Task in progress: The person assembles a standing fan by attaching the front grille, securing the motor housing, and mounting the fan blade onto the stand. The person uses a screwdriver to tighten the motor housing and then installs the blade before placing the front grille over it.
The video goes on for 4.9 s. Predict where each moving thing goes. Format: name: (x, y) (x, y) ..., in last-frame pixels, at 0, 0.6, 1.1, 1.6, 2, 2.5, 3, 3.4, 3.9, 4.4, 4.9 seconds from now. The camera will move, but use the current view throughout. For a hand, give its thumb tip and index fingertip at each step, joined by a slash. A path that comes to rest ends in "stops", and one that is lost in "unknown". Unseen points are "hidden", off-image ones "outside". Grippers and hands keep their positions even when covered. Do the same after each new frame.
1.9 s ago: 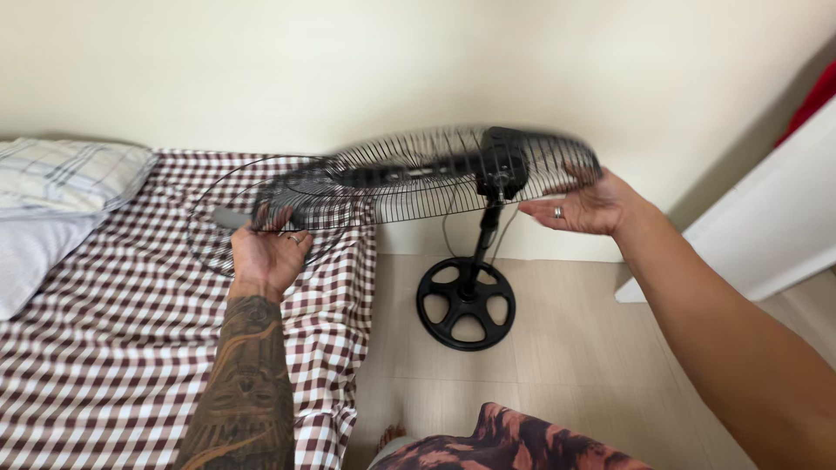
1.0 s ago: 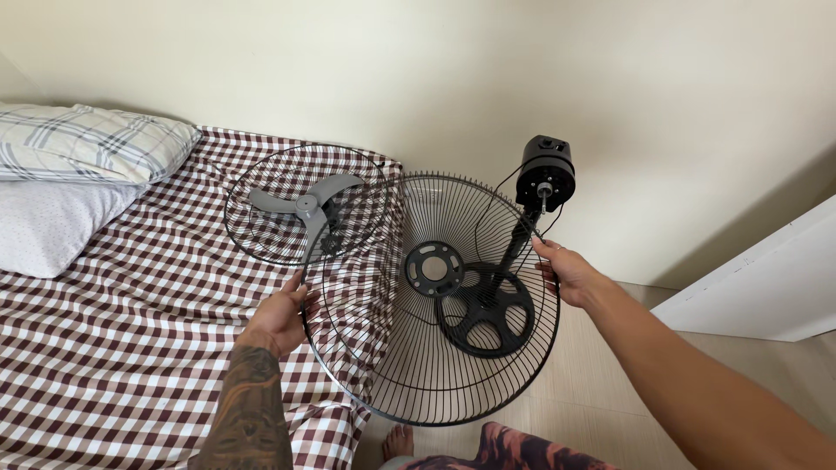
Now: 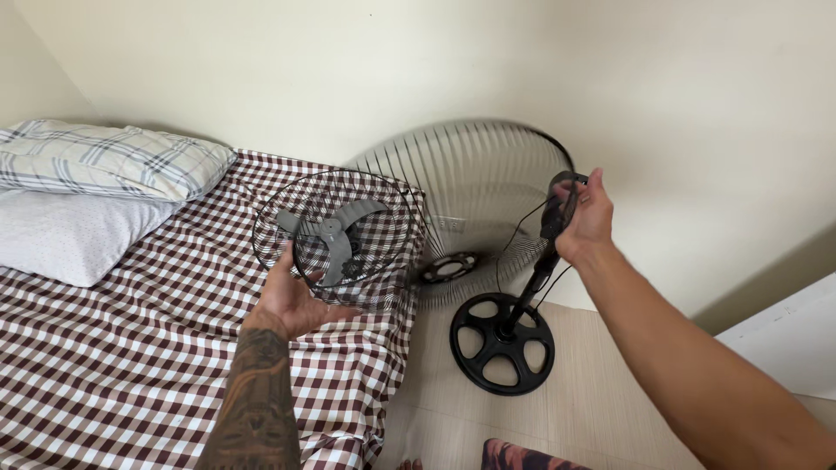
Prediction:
black rear fan grille with ring hub: (438, 228) (390, 213) (405, 207) (405, 196) (408, 210) (410, 276) (412, 270) (414, 233) (397, 216) (403, 244) (391, 268)
left hand: (293, 253)/(318, 283) (305, 275)/(373, 238) (297, 278)/(365, 245) (370, 300)/(342, 268) (348, 296)/(338, 265) (302, 340)/(321, 301) (301, 319)/(303, 290) (342, 313)/(355, 308) (314, 328)/(316, 284) (296, 289)/(297, 290) (345, 338)/(354, 326)
right hand: (600, 174)/(567, 187) (510, 264)/(505, 235) (502, 285)/(500, 245) (487, 265)/(484, 246) (497, 276)/(480, 258) (534, 268)/(519, 258) (539, 268)/(524, 262) (526, 282)/(518, 250) (543, 236)/(528, 216) (521, 274)/(506, 246) (494, 285)/(485, 269)

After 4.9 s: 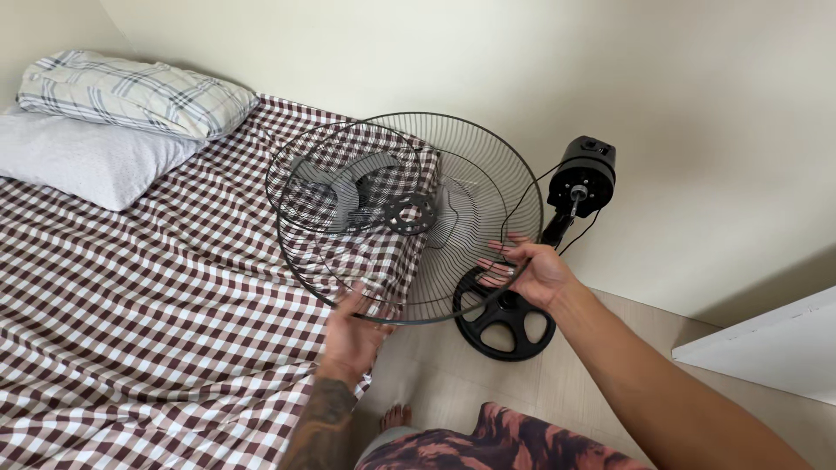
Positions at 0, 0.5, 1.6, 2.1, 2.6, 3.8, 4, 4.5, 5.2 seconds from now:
black rear fan grille with ring hub: (410, 215) (381, 182) (407, 119) (409, 168) (348, 188) (369, 158) stops
black front fan grille with clips: (345, 178) (345, 178) (345, 178) (307, 152) (311, 135) (362, 166) (385, 133) stops
gray three-blade fan propeller: (344, 180) (344, 180) (344, 180) (312, 150) (306, 135) (366, 166) (385, 136) stops
black power cord: (560, 163) (560, 163) (560, 163) (560, 163) (560, 163) (560, 163) (560, 163) (571, 150) (616, 185)
left hand: (359, 286)/(368, 277) (370, 280)/(371, 266) (330, 241)/(331, 250) (288, 229)/(292, 226) (317, 253)/(316, 249) (344, 269)/(326, 289) (391, 229)/(383, 231) (551, 185)/(545, 187) (565, 228)/(558, 240)
right hand: (509, 251)/(501, 235) (471, 236)/(460, 241) (543, 264)/(528, 247) (553, 296)/(534, 277) (446, 279)/(444, 267) (574, 312)/(569, 312) (614, 270)/(612, 276) (589, 196)/(592, 207) (626, 217)/(611, 232)

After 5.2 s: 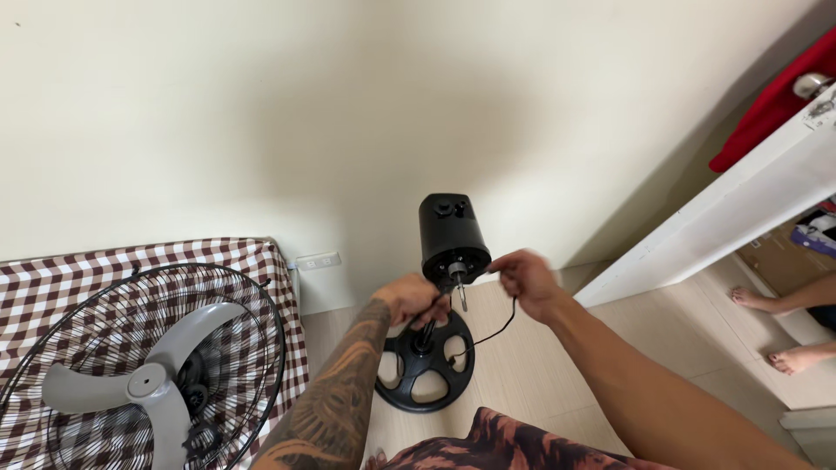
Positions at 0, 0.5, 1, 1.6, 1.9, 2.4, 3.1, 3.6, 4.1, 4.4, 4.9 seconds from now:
black fan stand with motor: (441, 290) (441, 290) (441, 290) (441, 290) (441, 290) (429, 301) (409, 306) (397, 304) (397, 301) (395, 305) (409, 315)
black power cord: (507, 316) (460, 304) (460, 343) (434, 241) (430, 256) (397, 259) stops
left hand: (446, 288)/(445, 306) (429, 313)/(437, 344) (428, 358)/(432, 360) (363, 252)/(357, 252) (395, 262)/(387, 255) (428, 248)/(416, 246) (399, 252)/(379, 250) (390, 254)/(375, 250) (397, 252)/(381, 248) (385, 276)/(368, 272) (361, 351)/(386, 352)
right hand: (498, 252)/(490, 270) (460, 269)/(458, 288) (461, 293)/(476, 304) (512, 270)/(505, 266) (485, 262)/(483, 260) (451, 235)/(454, 247) (424, 237)/(428, 246) (416, 241)/(419, 249) (421, 240)/(425, 246) (437, 248)/(447, 253) (404, 350)/(399, 374)

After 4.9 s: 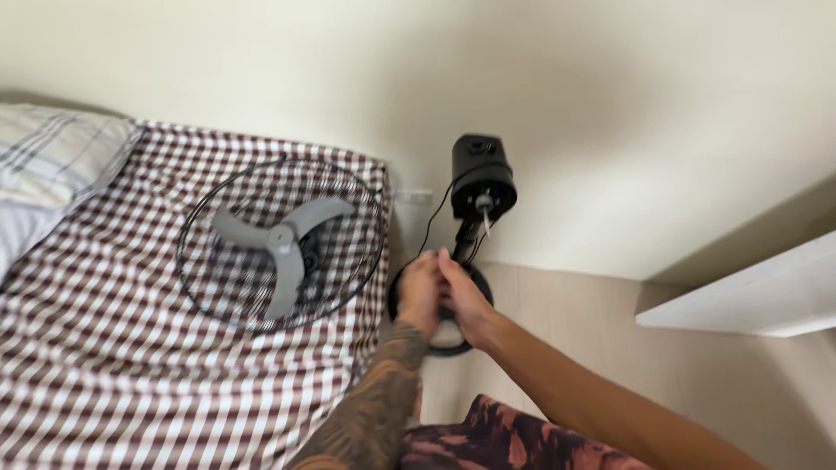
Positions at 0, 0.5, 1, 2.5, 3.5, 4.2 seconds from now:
black power cord: (473, 168) (473, 168) (473, 168) (506, 159) (454, 322) (461, 333)
left hand: (419, 252)/(438, 262) (349, 292)/(373, 295) (254, 324)/(284, 314) (382, 235)/(402, 245) (402, 314)/(409, 319) (411, 318)/(411, 323)
right hand: (456, 255)/(447, 277) (443, 288)/(385, 315) (516, 244)/(503, 256) (522, 154)/(522, 162) (492, 340)/(498, 343) (499, 313)/(501, 318)

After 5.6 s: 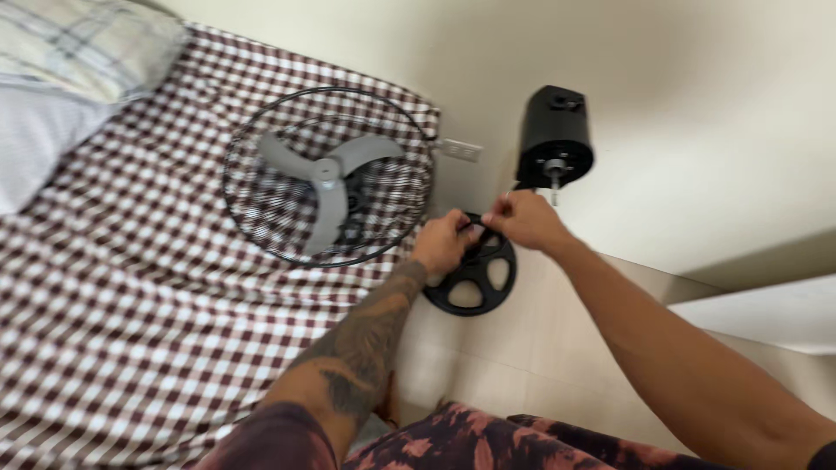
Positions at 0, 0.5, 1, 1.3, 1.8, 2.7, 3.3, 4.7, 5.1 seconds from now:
black rear fan grille with ring hub: (329, 181) (329, 181) (329, 181) (329, 181) (329, 181) (332, 182) (347, 178) (562, 209) (525, 223)
black front fan grille with clips: (328, 176) (328, 176) (328, 176) (328, 176) (328, 176) (308, 169) (306, 136) (366, 212) (366, 212)
gray three-blade fan propeller: (328, 170) (328, 170) (328, 170) (328, 170) (328, 170) (305, 164) (294, 127) (368, 209) (368, 209)
black power cord: (475, 222) (560, 104) (508, 119) (524, 139) stops
left hand: (477, 236)/(467, 221) (499, 117)/(490, 117) (373, 203)/(380, 222) (316, 200)/(318, 213) (302, 205)/(253, 205) (330, 259)/(331, 259) (320, 239)/(312, 226) (358, 246)/(369, 258) (376, 278)/(414, 262)
right hand: (492, 220)/(502, 221) (620, 124)/(619, 128) (538, 126)/(545, 108) (400, 201)/(401, 190) (428, 175)/(446, 159) (447, 188)/(439, 200) (413, 245)/(410, 239) (710, 206)/(691, 182) (698, 254)/(672, 237)

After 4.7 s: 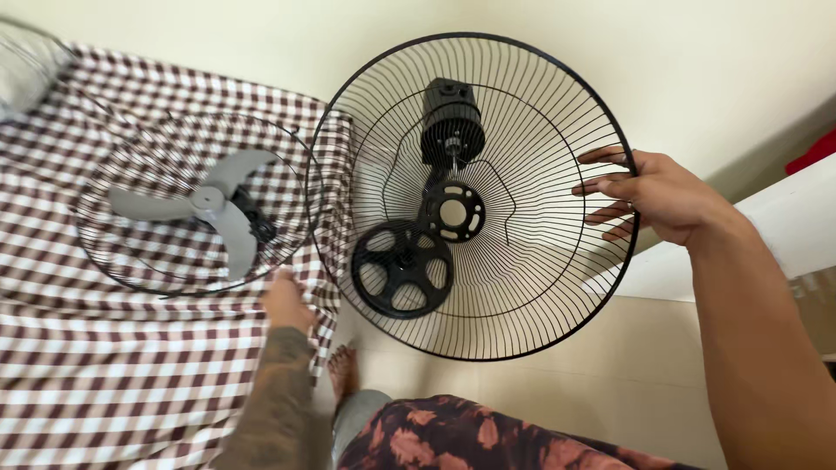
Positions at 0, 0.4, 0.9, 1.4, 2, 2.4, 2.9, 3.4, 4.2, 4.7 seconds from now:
black rear fan grille with ring hub: (465, 202) (446, 225) (432, 217) (521, 147) (415, 240) (406, 263) (430, 245) (471, 292) (456, 199) (450, 195)
left hand: (278, 265)/(295, 276) (279, 299)/(329, 275) (263, 269)/(298, 242) (307, 182)/(334, 197) (254, 232)/(255, 188) (243, 266)/(248, 240) (255, 272)/(260, 231) (422, 279)/(430, 200) (307, 172)/(308, 164) (333, 170)/(321, 180)
right hand: (596, 185)/(580, 164) (596, 231)/(574, 218) (614, 219)/(560, 232) (670, 185)/(635, 183) (551, 207)/(544, 242) (533, 226)/(541, 255) (603, 224)/(592, 250) (554, 150)/(532, 166) (582, 230)/(569, 238) (574, 197)/(550, 222)

